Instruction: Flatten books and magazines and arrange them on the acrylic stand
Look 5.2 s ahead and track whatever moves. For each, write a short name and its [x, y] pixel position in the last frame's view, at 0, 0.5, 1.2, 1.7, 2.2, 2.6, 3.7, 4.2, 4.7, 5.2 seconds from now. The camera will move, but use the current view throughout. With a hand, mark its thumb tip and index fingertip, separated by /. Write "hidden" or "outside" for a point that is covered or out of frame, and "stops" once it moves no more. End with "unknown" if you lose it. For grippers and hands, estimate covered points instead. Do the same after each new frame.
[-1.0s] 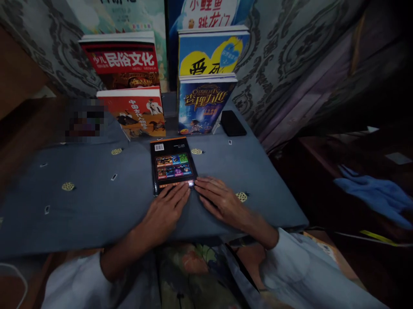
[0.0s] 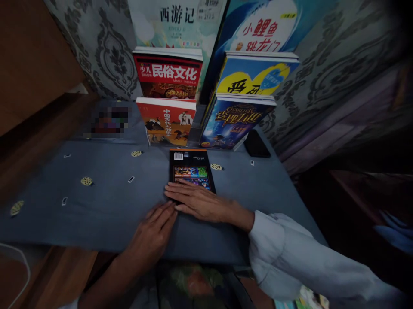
orange and black lion book: [191, 174] [191, 174] [191, 174] [197, 203] [203, 232] [210, 252] [200, 185] stops
left hand: [165, 224]/[180, 211] [165, 222]/[181, 209] [174, 179]/[180, 169] [179, 177]/[185, 168] [180, 200]/[188, 187] [175, 203]/[183, 198] [174, 171]/[177, 161] [178, 169]/[182, 159] [187, 168]/[192, 159] [196, 166]/[204, 160]
right hand: [174, 209]/[163, 195] [174, 166]/[165, 159] [183, 159]/[174, 152] [190, 179]/[182, 168] [228, 279]/[214, 242] [255, 270]/[230, 242] [210, 174]/[204, 169] [203, 178]/[199, 165] stops

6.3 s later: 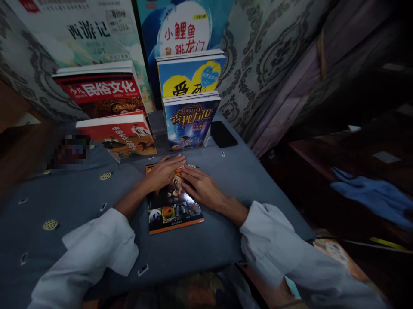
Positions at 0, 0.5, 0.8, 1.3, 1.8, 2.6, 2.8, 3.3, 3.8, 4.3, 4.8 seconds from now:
left hand: [174, 170]/[187, 163] [173, 170]/[187, 162] [174, 171]/[188, 163] [180, 180]/[192, 174] [182, 192]/[195, 187] [185, 222]/[206, 216] [187, 228]/[207, 223] [180, 234]/[202, 223] [149, 249]/[176, 232] [157, 240]/[159, 209] [161, 187]/[157, 167]
right hand: [182, 183]/[175, 175] [191, 240]/[181, 186] [189, 231]/[181, 184] [190, 230]/[181, 190] [192, 226]/[182, 208] [197, 220]/[202, 217] [198, 221]/[192, 207] [199, 231]/[189, 209] [201, 227]/[186, 212] stops

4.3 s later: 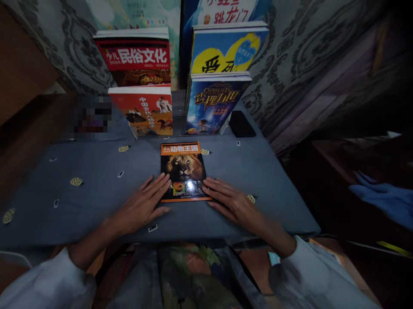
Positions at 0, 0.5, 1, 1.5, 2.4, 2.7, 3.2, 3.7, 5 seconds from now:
orange and black lion book: [183, 171] [183, 171] [183, 171] [183, 171] [183, 171] [185, 187] [179, 192] [171, 170] [139, 105]
left hand: [168, 207]/[173, 181] [175, 164]/[173, 147] [202, 180]/[207, 162] [180, 162]/[175, 147] [181, 168]/[174, 152] [175, 178]/[168, 158] [156, 154]/[162, 157] [121, 132]/[147, 133] [117, 97]/[115, 84]
right hand: [210, 202]/[199, 188] [210, 201]/[199, 188] [209, 202]/[198, 187] [191, 182]/[183, 171] [193, 195]/[194, 168] [198, 204]/[197, 176] [199, 191]/[192, 175] [204, 170]/[192, 163] [169, 100]/[156, 103]

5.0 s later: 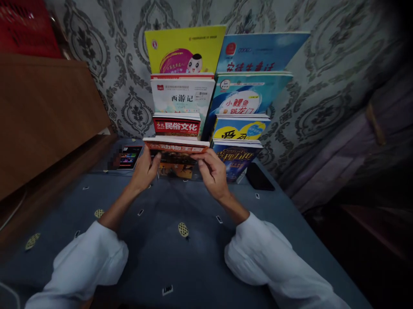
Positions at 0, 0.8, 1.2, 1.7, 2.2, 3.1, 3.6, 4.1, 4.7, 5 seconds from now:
black book with red trim: [127, 158] [127, 158] [127, 158] [127, 158] [127, 158] [125, 157] [119, 171] [123, 211] [178, 219] [218, 224]
left hand: [162, 153]/[159, 141] [160, 159]/[160, 157] [161, 156]/[161, 158] [162, 156]/[159, 158] [162, 161]/[160, 154] [140, 168]/[138, 163] [126, 180]/[127, 181] [123, 199]/[121, 188] [176, 214]/[175, 197] [211, 215]/[206, 197]
right hand: [200, 160]/[189, 160] [192, 167]/[186, 164] [195, 164]/[185, 159] [195, 164]/[187, 159] [195, 165]/[187, 162] [193, 197]/[184, 193] [192, 206]/[183, 203] [193, 208]/[185, 205] [218, 207]/[211, 200] [232, 206]/[223, 200]

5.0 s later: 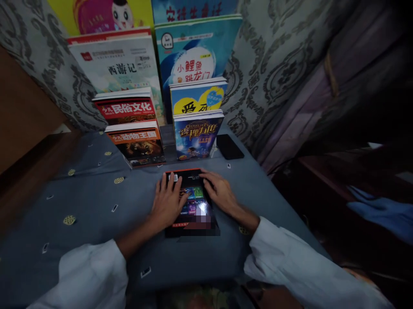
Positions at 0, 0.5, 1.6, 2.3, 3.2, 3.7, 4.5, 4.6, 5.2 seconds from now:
left hand: [186, 193]/[180, 178] [172, 185]/[174, 178] [169, 186]/[174, 179] [175, 187]/[176, 176] [200, 185]/[203, 173] [201, 190]/[208, 182] [210, 231]/[221, 219] [210, 231]/[223, 220] [212, 233]/[218, 226]
right hand: [203, 180]/[195, 176] [199, 184]/[190, 178] [176, 194]/[172, 174] [201, 173]/[193, 164] [207, 166]/[196, 161] [204, 169]/[193, 163] [199, 177]/[190, 170] [198, 180]/[190, 172] [217, 224]/[202, 205]

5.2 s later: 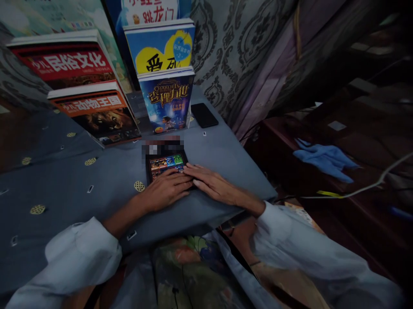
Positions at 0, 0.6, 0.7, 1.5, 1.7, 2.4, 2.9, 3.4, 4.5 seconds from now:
left hand: [189, 192]/[195, 186] [184, 203]/[192, 191] [182, 207]/[190, 193] [150, 218]/[161, 204] [151, 217]/[160, 206] [150, 217]/[160, 205] [149, 210]/[157, 193] [146, 160]/[153, 152] [147, 158]/[152, 150]
right hand: [193, 183]/[180, 171] [201, 205]/[189, 187] [201, 204]/[188, 189] [188, 213]/[172, 199] [166, 220]/[151, 201] [146, 171]/[136, 165] [149, 154]/[140, 148] [148, 151]/[141, 147] [183, 196]/[175, 172]

